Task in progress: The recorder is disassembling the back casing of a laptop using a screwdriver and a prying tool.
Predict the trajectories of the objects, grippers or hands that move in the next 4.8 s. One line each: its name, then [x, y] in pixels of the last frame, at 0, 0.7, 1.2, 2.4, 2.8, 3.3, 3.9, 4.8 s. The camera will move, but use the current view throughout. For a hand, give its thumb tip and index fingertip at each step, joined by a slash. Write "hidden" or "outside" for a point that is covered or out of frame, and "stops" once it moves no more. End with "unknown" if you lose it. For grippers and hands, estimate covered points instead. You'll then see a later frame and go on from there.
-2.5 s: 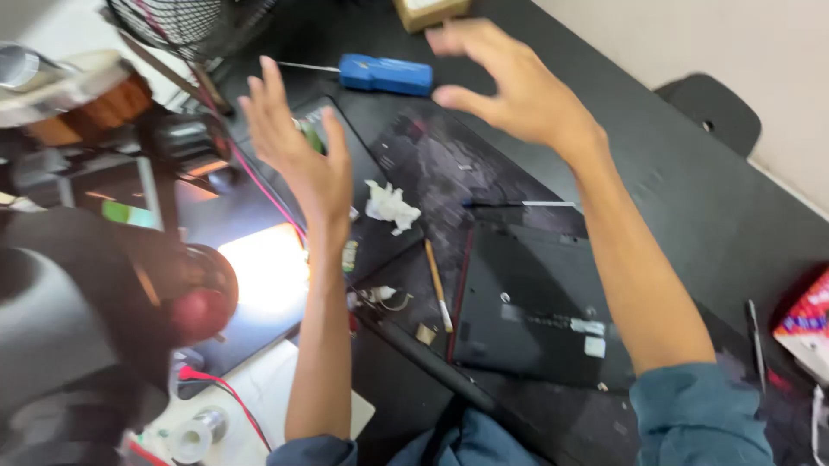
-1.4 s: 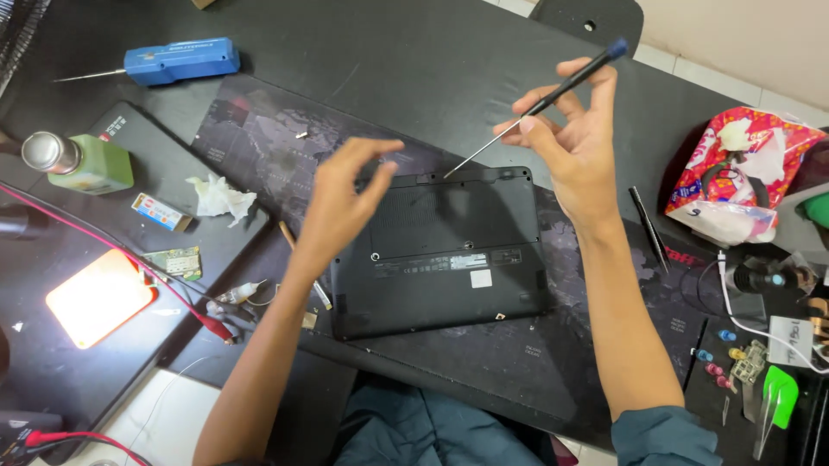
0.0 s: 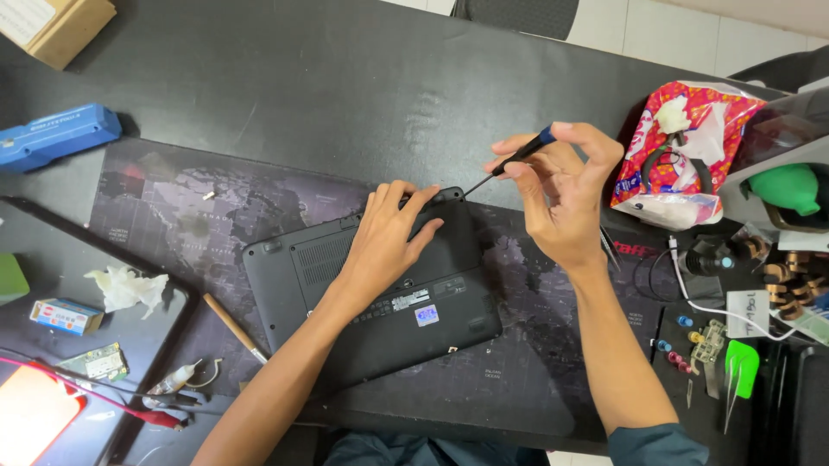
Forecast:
black laptop with red trim: [373, 287] [377, 282] [373, 284] [395, 308] [414, 299] [411, 238] [385, 193] [383, 187]
black precision screwdriver with blue cap: [516, 157] [530, 155] [476, 302] [504, 352] [509, 352] [549, 331] [538, 317] [535, 309]
left hand: [438, 224]/[436, 187] [445, 220]/[399, 205] [401, 224]/[373, 212] [394, 218]/[414, 254] [428, 192]/[428, 272] [394, 212]/[397, 218] [259, 204]/[289, 170] [239, 243]/[267, 194]
right hand: [511, 164]/[560, 135] [528, 154]/[580, 131] [460, 360]/[471, 284] [468, 377]/[506, 328] [469, 383]/[508, 324] [511, 323]/[538, 282] [493, 320]/[495, 276] [489, 313]/[494, 291]

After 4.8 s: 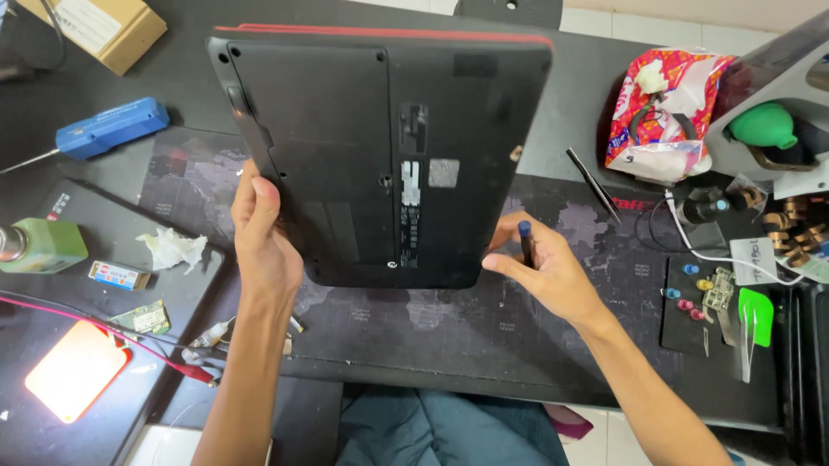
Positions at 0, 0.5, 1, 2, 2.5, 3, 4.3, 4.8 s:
black laptop with red trim: [386, 162] [392, 176] [398, 188] [395, 195] [384, 211] [381, 213] [382, 232] [377, 236]
black precision screwdriver with blue cap: [527, 249] [531, 247] [524, 247] [518, 244] [499, 224] [502, 220] [475, 224] [443, 184]
left hand: [259, 183]/[282, 151] [280, 176]/[302, 180] [295, 190]/[319, 193] [296, 197]/[315, 208] [305, 214]/[313, 218] [294, 236]/[299, 229] [326, 233]/[312, 229] [333, 245]/[308, 224]
right hand: [487, 263]/[490, 241] [490, 258]/[488, 226] [488, 263]/[488, 231] [486, 252]/[483, 224] [468, 228]/[463, 208] [474, 227]/[473, 212] [454, 223]/[458, 209] [441, 195]/[425, 177]

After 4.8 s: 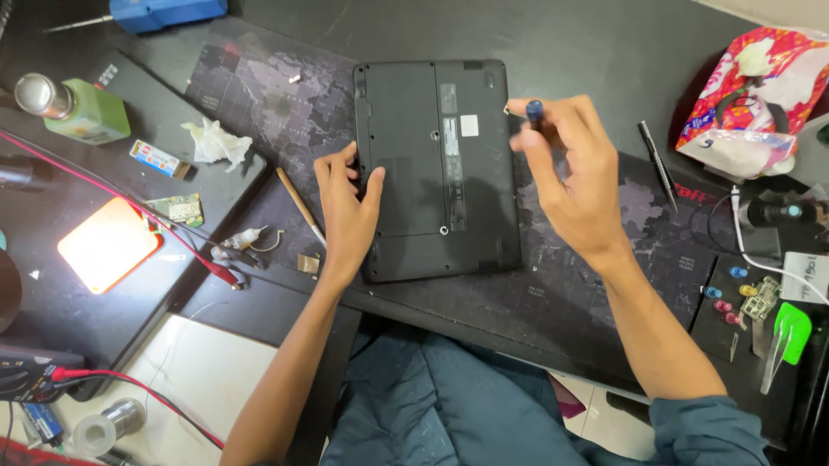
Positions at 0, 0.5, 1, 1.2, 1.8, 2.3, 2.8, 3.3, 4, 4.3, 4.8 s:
black precision screwdriver with blue cap: [535, 119] [463, 81] [469, 68] [469, 64] [464, 77] stops
left hand: [384, 174]/[362, 147] [376, 154]/[357, 121] [466, 98]/[483, 80] [475, 95]/[463, 74] [457, 101]/[463, 89] [464, 102]/[468, 76] [465, 103]/[451, 94] [462, 103]/[447, 97] [468, 106]/[462, 93] [470, 115]/[473, 86] [462, 95]/[460, 87]
right hand: [528, 132]/[517, 109] [474, 72]/[500, 45] [458, 62]/[487, 53] [471, 54]/[489, 32] [472, 64]/[494, 41] [453, 76]/[486, 41] [455, 71]/[482, 44] [454, 76]/[480, 50] [458, 64]/[484, 33] [467, 59]/[493, 31] [471, 62]/[490, 32]

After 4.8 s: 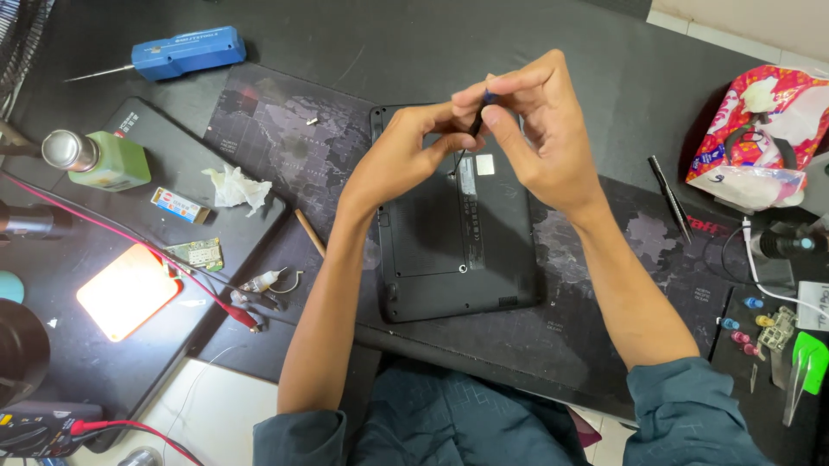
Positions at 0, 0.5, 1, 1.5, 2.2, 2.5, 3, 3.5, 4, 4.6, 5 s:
black precision screwdriver with blue cap: [477, 122] [476, 124] [488, 109] [533, 73] [584, 89] [586, 88] [569, 96] [564, 85] [562, 92] [557, 92] [553, 88]
left hand: [475, 142]/[472, 133] [478, 147]/[458, 129] [436, 190]/[439, 167] [338, 121]/[327, 121] [407, 106]/[394, 104] [496, 146]/[498, 139] [511, 130]/[516, 127] [502, 140]/[512, 130] stops
right hand: [485, 116]/[503, 88] [466, 130]/[498, 107] [495, 101]/[530, 70] [545, 68]/[606, 38] [597, 75]/[649, 52] [594, 79]/[645, 55] [572, 90]/[617, 65] [577, 69]/[602, 46] [561, 75]/[609, 50] [552, 81]/[600, 49] [566, 76]/[591, 46]

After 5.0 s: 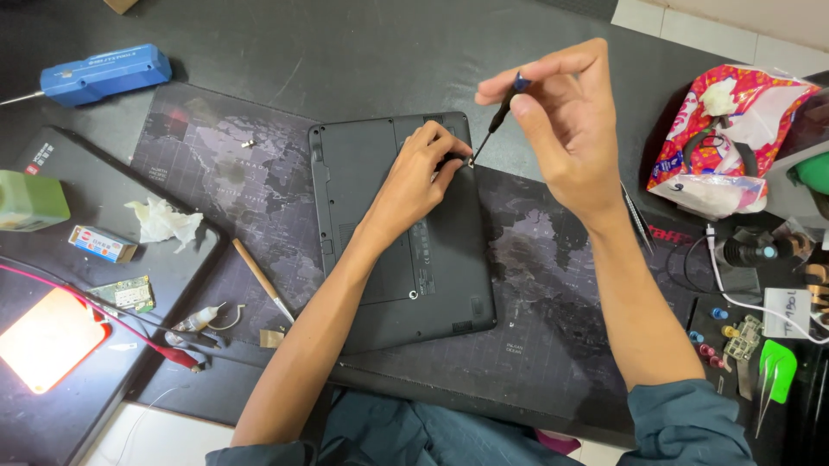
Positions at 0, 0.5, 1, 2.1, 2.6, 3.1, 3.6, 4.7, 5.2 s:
black laptop with red trim: [403, 233] [403, 233] [403, 233] [403, 233] [395, 231] [362, 254] [351, 253] stops
black precision screwdriver with blue cap: [500, 116] [495, 122] [492, 124] [477, 153] [470, 214] [440, 222] [403, 176] [295, 217] [2, 406]
left hand: [459, 165]/[465, 155] [457, 164]/[465, 154] [454, 163]/[460, 153] [243, 144]/[225, 143] [290, 202]/[269, 184] [288, 257]/[265, 227] [280, 282]/[254, 248] [308, 260]/[305, 244] outside
right hand: [512, 104]/[536, 74] [502, 106]/[537, 87] [493, 114]/[535, 91] [488, 144]/[535, 106] [444, 216]/[462, 198] [414, 230]/[435, 213] [399, 190]/[399, 169] [298, 212]/[312, 185] outside

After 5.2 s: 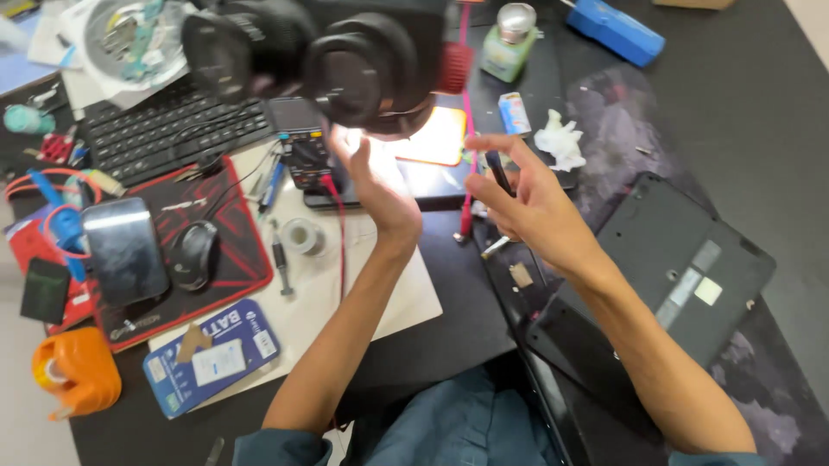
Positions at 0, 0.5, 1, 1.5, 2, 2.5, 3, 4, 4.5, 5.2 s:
black precision screwdriver with blue cap: [499, 175] [472, 143] [528, 127] outside [760, 376] [731, 389] [707, 398] [729, 404] [716, 381] [723, 374]
left hand: [359, 140]/[357, 113] [412, 147]/[360, 83] [498, 195]/[466, 127] [614, 275]/[627, 261] [632, 305]/[654, 298] [628, 307]/[652, 299] [657, 380]/[687, 386] [714, 421]/[706, 379] [661, 400]/[699, 354] [625, 355]/[639, 347]
right hand: [470, 185]/[465, 148] [420, 150]/[428, 105] [521, 140]/[520, 116] [823, 307]/outside [749, 381]/outside [690, 390]/[774, 395] [715, 411]/[749, 392] [730, 427]/[773, 427] [733, 408]/[801, 395] [702, 386]/[756, 377]

